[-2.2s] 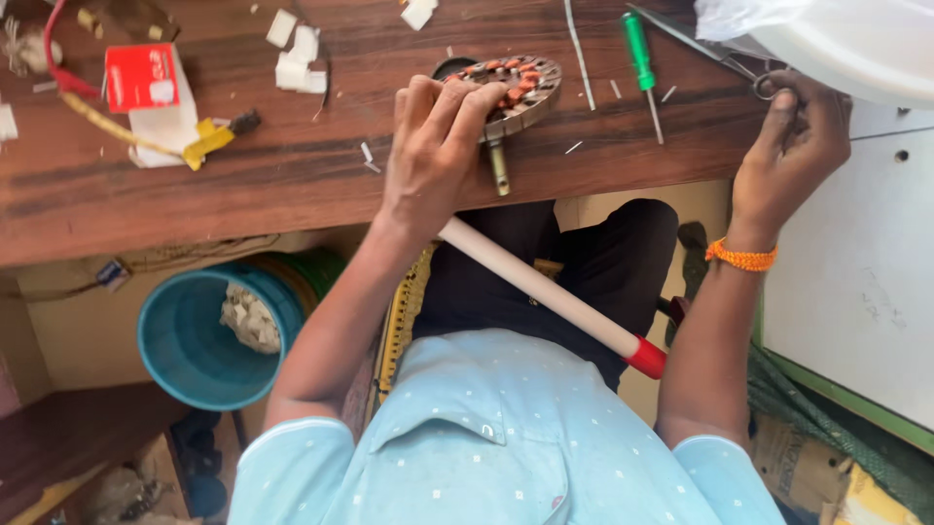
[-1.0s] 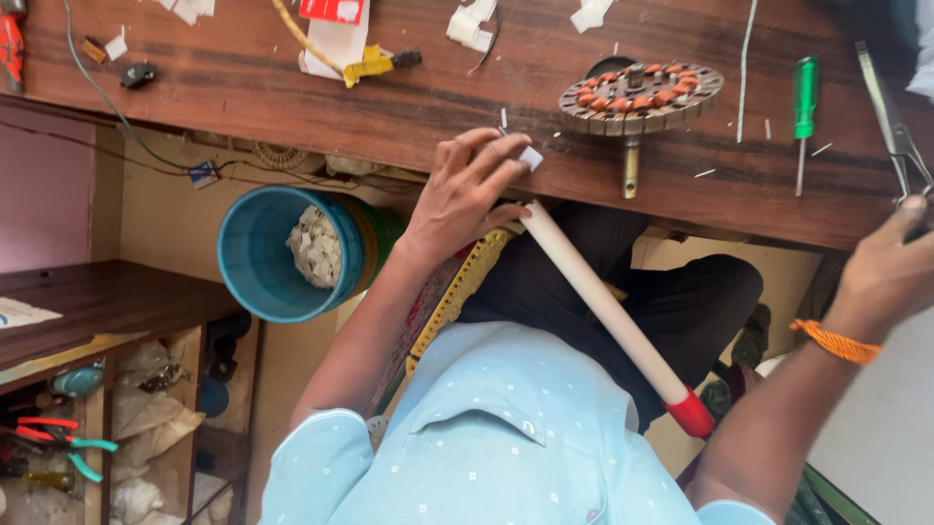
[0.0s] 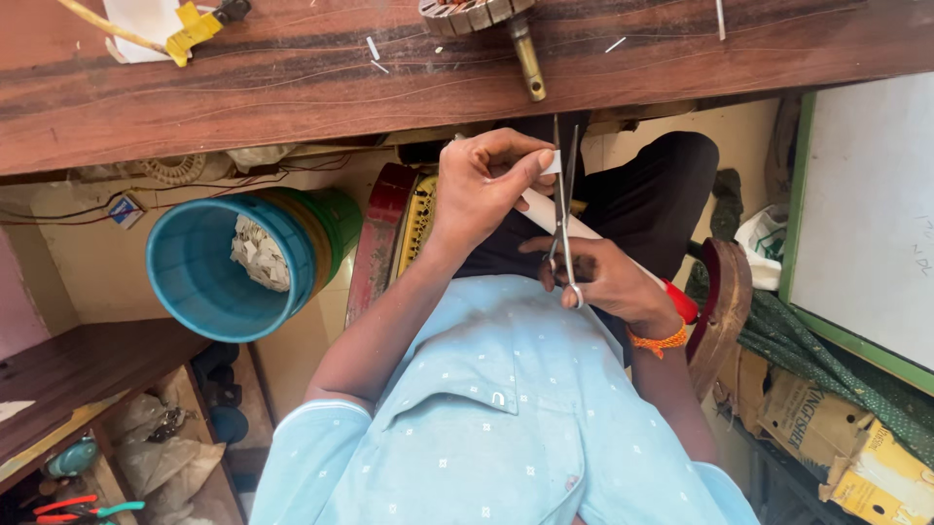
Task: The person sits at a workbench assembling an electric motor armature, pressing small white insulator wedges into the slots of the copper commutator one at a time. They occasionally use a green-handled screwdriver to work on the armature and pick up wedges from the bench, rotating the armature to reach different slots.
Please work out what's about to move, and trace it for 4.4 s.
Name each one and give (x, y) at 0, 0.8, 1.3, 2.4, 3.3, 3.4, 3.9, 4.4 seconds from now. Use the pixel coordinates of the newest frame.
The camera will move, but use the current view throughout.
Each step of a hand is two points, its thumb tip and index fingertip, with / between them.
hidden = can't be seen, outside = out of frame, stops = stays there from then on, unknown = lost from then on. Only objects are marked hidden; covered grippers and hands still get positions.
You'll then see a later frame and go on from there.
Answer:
steel scissors: (563, 216) (663, 195) outside outside stops
small white insulator wedge: (552, 162) (545, 163) (545, 188) (561, 199) (573, 174) (571, 176) (554, 214) (551, 187)
left hand: (544, 156)/(549, 152) (531, 166)/(543, 146) (532, 185)/(541, 175) (547, 206)/(553, 192) (559, 187)/(562, 169) (550, 184)/(558, 167) (540, 217)/(542, 205) (543, 201)/(548, 189)
right hand: (557, 305)/(530, 252) (658, 230)/(655, 183) outside (556, 195)/(572, 190) (580, 171)/(591, 155) (572, 171)/(583, 162) (546, 214)/(567, 211) (555, 192)/(567, 185)

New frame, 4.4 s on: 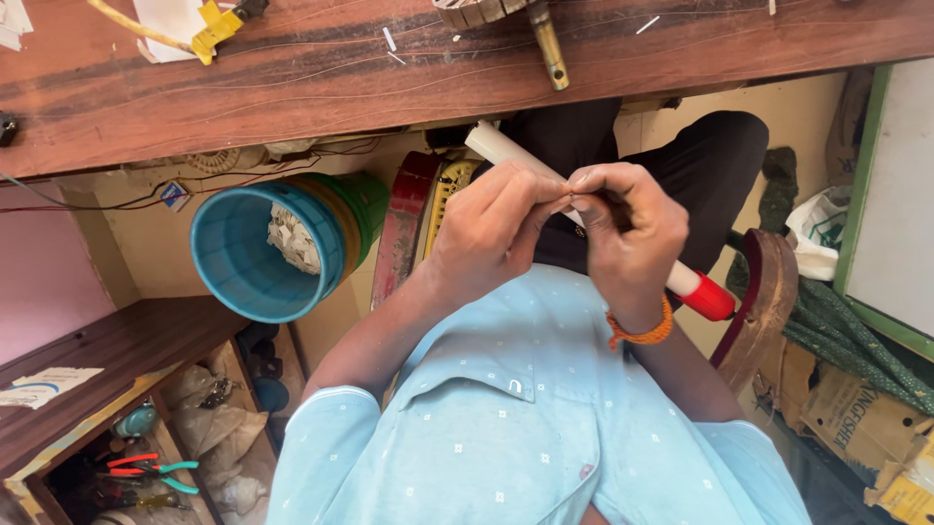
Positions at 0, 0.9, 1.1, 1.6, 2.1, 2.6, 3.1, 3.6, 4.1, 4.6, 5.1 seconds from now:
motor armature with copper coils and shaft: (496, 9) (496, 9) (496, 9) outside outside outside outside outside outside outside outside
small white insulator wedge: (569, 187) (581, 216) (611, 203) (690, 170) outside outside outside outside outside outside outside
left hand: (560, 201)/(564, 191) (576, 216)/(573, 207) (602, 206)/(598, 185) outside outside outside outside outside outside outside outside
right hand: (574, 190)/(587, 183) (594, 208)/(592, 209) (625, 192)/(611, 197) (705, 176)/(700, 160) outside outside outside outside outside outside outside

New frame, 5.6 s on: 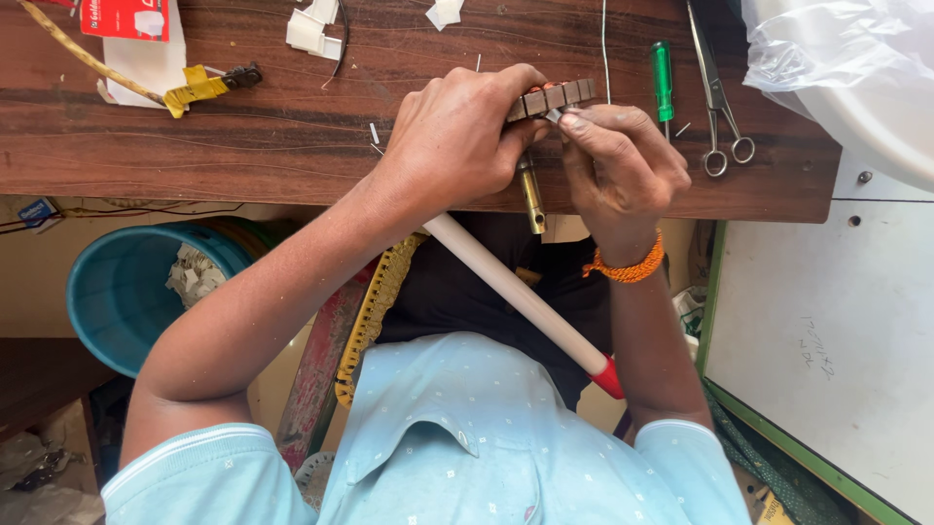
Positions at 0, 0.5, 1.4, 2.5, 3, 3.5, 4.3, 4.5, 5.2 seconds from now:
motor armature with copper coils and shaft: (537, 104) (540, 102) (500, 129) (505, 132) (508, 149) (506, 155) (503, 104) stops
green-handled screwdriver: (664, 102) (664, 102) (664, 102) (664, 102) (664, 102) (664, 102) (664, 102) (664, 102) (618, 240)
small white insulator wedge: (553, 117) (549, 118) (510, 145) (523, 148) hidden hidden hidden hidden hidden
left hand: (538, 124)/(536, 92) (526, 125)/(531, 91) (501, 160)/(522, 102) (523, 157)/(503, 96) (520, 178)/(493, 135) (524, 206)/(495, 155) (475, 133)/(505, 91) (492, 129)/(525, 89) (501, 145)/(506, 96)
right hand: (564, 122)/(569, 118) (559, 125)/(557, 117) (509, 147)/(539, 127) (518, 151)/(539, 93) (516, 172)/(548, 115) (514, 179)/(536, 153) (722, 90)/(735, 81) (637, 116)/(666, 70) (620, 242)/(635, 224)

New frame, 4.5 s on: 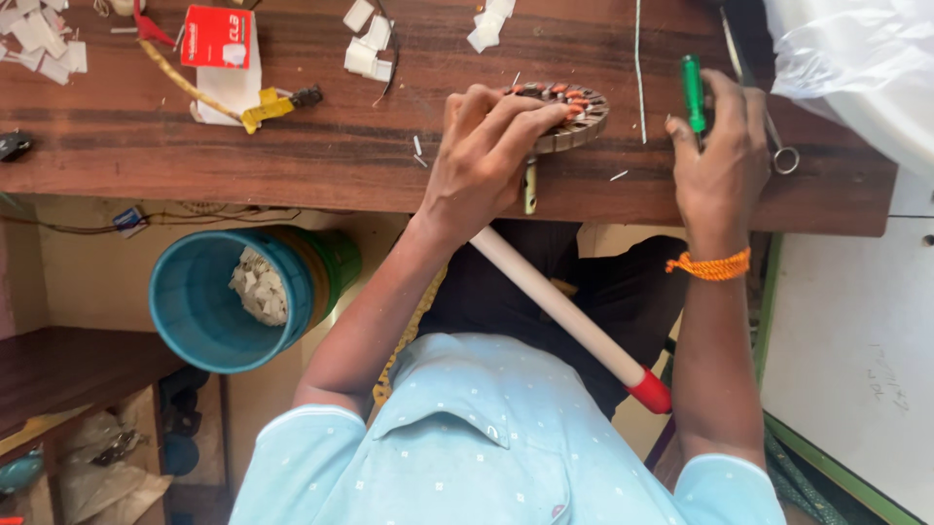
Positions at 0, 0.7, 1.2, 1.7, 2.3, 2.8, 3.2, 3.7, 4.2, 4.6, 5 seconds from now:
green-handled screwdriver: (696, 117) (653, 249) (611, 214) (627, 213) (613, 189) (603, 208) (566, 236) (683, 220) (727, 202) (716, 194) (643, 225)
left hand: (528, 141)/(560, 102) (537, 155)/(541, 109) (530, 153)/(541, 106) (543, 152)/(545, 108) (529, 143)/(540, 104) (523, 145)/(546, 100) (523, 147)/(549, 100) (539, 156)/(547, 104) (527, 154)/(546, 114) (523, 143)/(546, 105) (526, 145)/(548, 100)
right hand: (676, 128)/(706, 82) (655, 251)/(671, 234) (577, 208)/(617, 203) (604, 201)/(650, 190) (581, 165)/(616, 156) (568, 170)/(596, 161) (543, 189)/(572, 179) (648, 182)/(655, 170) (645, 177)/(652, 164) (633, 178)/(646, 166) (573, 192)/(595, 188)

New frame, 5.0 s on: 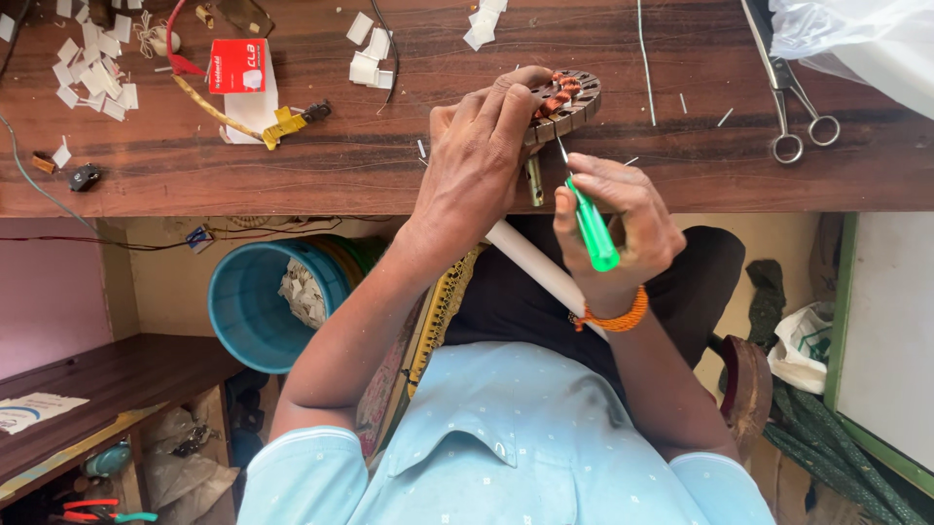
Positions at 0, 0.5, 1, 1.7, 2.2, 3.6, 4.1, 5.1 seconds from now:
motor armature with copper coils and shaft: (544, 111) (493, 129) stops
steel scissors: (779, 76) (779, 76) (779, 76) (766, 132) (664, 312) (766, 112) (761, 101) (761, 101)
green-handled screwdriver: (587, 213) (760, 159) (815, 109) (854, 107) stops
small white insulator wedge: hidden hidden (435, 11) (478, 221) (546, 253) (561, 299) (588, 269) (574, 256)
left hand: (522, 139)/(537, 92) (436, 59)/(467, 15) (428, 32)/outside (474, 218)/(470, 219) (532, 257)/(536, 228) (553, 295)/(562, 289) (574, 273)/(574, 268) (558, 264)/(558, 257)
right hand: (563, 184)/(588, 178) (764, 101)/(771, 106) (846, 97)/(846, 82) (765, 187)/(796, 151) (600, 341)/(598, 318) (764, 173)/(766, 134) (591, 275)/(596, 260) (576, 254)/(575, 243)

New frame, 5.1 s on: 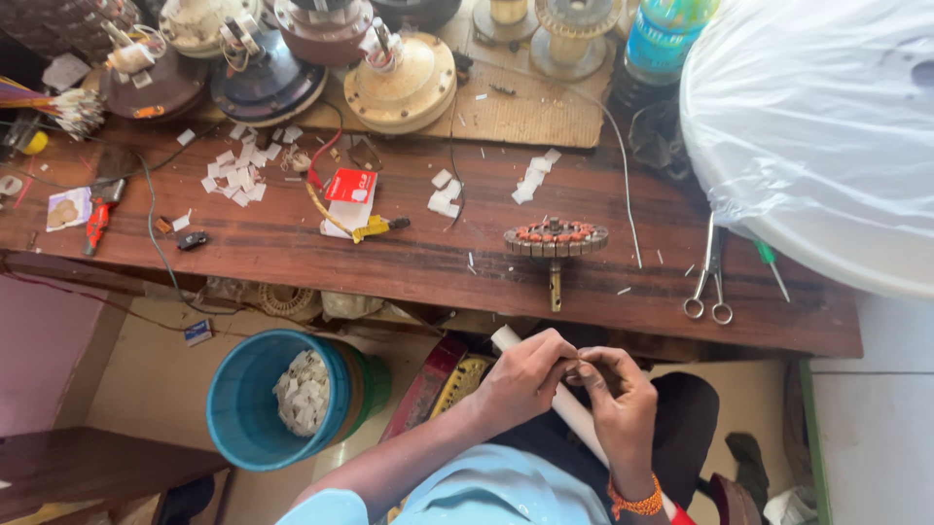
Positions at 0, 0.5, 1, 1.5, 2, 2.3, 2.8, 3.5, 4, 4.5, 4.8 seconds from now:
small white insulator wedge: (582, 361) (578, 351) (581, 356) (577, 371) (578, 383) (579, 384) (578, 386) (574, 384) (577, 392) (576, 403) (585, 405)
left hand: (570, 365)/(571, 357) (570, 354)/(570, 353) (572, 361)/(574, 354) (574, 379)/(573, 370) (574, 378)/(572, 381) (570, 384)/(562, 380) (574, 389)/(561, 385) (571, 389)/(561, 379) (571, 410)/(576, 381) (568, 409)/(563, 396) (576, 406)/(572, 399)
right hand: (583, 364)/(581, 356) (602, 364)/(604, 350) (584, 360)/(591, 352) (577, 376)/(587, 369) (579, 382)/(589, 379) (580, 389)/(586, 375) (585, 393)/(585, 382) (578, 389)/(578, 378) (589, 391)/(586, 390) (574, 399)/(575, 406) (584, 399)/(573, 401)

